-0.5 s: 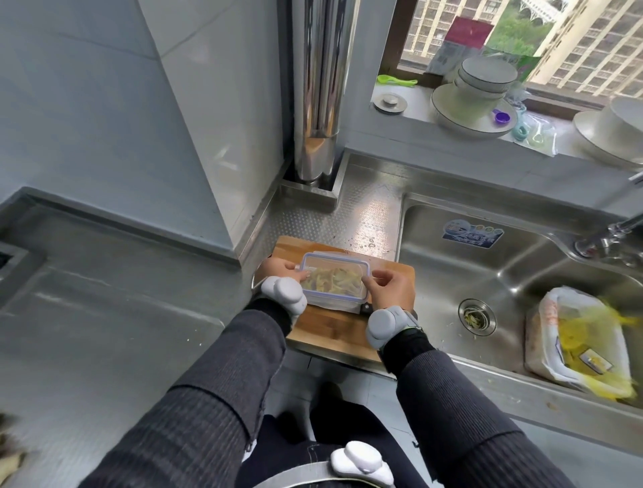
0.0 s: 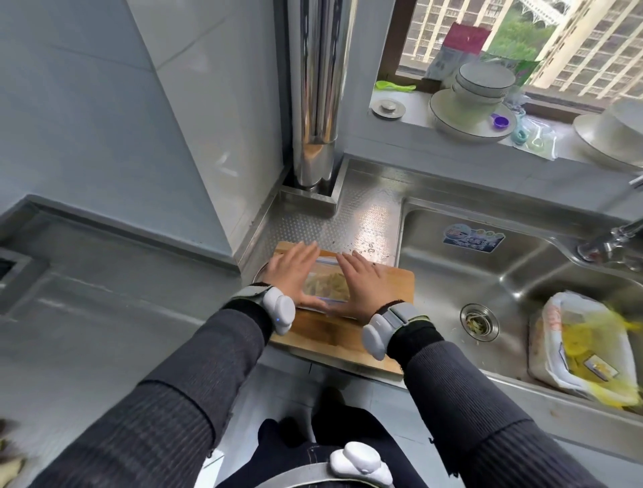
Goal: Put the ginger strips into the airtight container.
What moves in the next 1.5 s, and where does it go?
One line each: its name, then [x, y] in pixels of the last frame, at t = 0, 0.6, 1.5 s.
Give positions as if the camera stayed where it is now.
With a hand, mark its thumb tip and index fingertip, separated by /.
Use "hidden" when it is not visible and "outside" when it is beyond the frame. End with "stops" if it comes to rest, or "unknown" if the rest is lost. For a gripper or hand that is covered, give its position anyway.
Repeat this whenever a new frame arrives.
clear lidded container of ginger strips: [328, 282] [330, 284] [349, 231]
left hand: [327, 305]/[318, 243] [315, 303]/[325, 245] [335, 252]/[333, 210]
right hand: [320, 305]/[338, 250] [325, 308]/[334, 249] [352, 252]/[358, 208]

